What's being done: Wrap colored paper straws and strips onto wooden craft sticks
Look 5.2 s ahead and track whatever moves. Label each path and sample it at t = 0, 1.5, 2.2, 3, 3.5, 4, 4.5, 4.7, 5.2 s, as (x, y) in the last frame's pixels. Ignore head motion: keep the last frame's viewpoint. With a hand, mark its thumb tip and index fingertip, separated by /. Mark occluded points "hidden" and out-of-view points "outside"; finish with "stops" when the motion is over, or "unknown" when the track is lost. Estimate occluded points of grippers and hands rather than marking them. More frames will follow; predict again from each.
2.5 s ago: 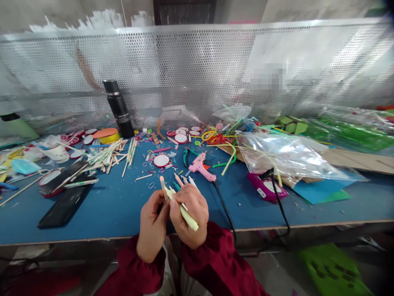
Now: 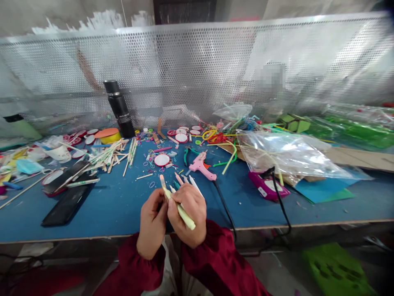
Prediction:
pale yellow marker: (180, 210) (180, 210) (182, 205) (192, 202) (189, 200) (187, 202) stops
right hand: (173, 199)/(172, 204) (173, 199)/(172, 204) (176, 197)/(174, 201) (185, 194)/(179, 194) (182, 193)/(182, 202) (181, 194)/(180, 203) (180, 195)/(179, 202) stops

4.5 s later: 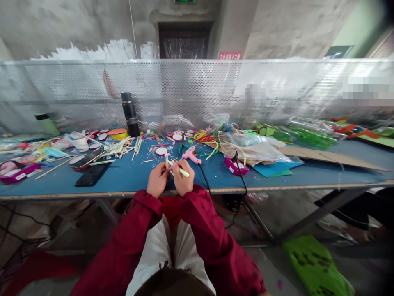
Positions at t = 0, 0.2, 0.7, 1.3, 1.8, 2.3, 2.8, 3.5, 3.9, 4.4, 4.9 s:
wooden craft stick: (167, 164) (166, 163) (167, 163) (167, 162) (167, 163) (167, 163) (167, 163) (166, 163) (166, 163) (166, 163) (155, 159)
left hand: (172, 168)/(170, 172) (171, 168)/(170, 172) (171, 168)/(170, 172) (171, 169)/(170, 172) (170, 169)/(171, 172) (170, 170)/(170, 172) (170, 169)/(170, 172) (170, 168)/(170, 171) (170, 167)/(170, 171) (170, 168)/(170, 171) (162, 163)/(163, 167)
right hand: (175, 163)/(174, 170) (175, 163)/(174, 170) (174, 163)/(173, 169) (174, 162)/(173, 169) (173, 163)/(173, 169) (174, 163)/(173, 170) (174, 162)/(174, 170) (174, 162)/(174, 170) (175, 163)/(174, 169) (174, 163)/(173, 168) (173, 167)/(169, 162)

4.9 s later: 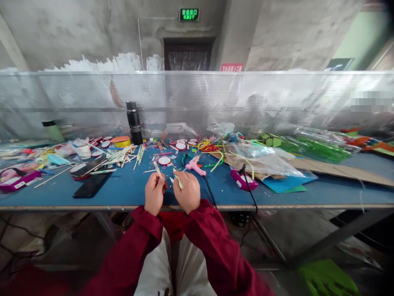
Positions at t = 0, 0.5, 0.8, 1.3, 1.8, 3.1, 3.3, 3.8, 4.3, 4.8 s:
wooden craft stick: (158, 170) (159, 171) (162, 171) (162, 171) (165, 170) (168, 173) stops
pale yellow marker: (178, 180) (174, 188) (174, 188) (174, 188) (174, 188) hidden hidden hidden hidden hidden
purple marker: (164, 155) (164, 155) (164, 155) (163, 147) (190, 180) (181, 185) stops
left hand: (165, 175)/(166, 179) (165, 173)/(166, 178) (166, 173)/(169, 178) (167, 172)/(170, 178) (168, 174)/(171, 181) (172, 178)/(172, 187) stops
right hand: (176, 179)/(172, 173) (172, 178)/(169, 172) (171, 151)/(172, 153) (169, 148)/(168, 147) (183, 174)/(180, 172) (175, 177)/(175, 182) stops

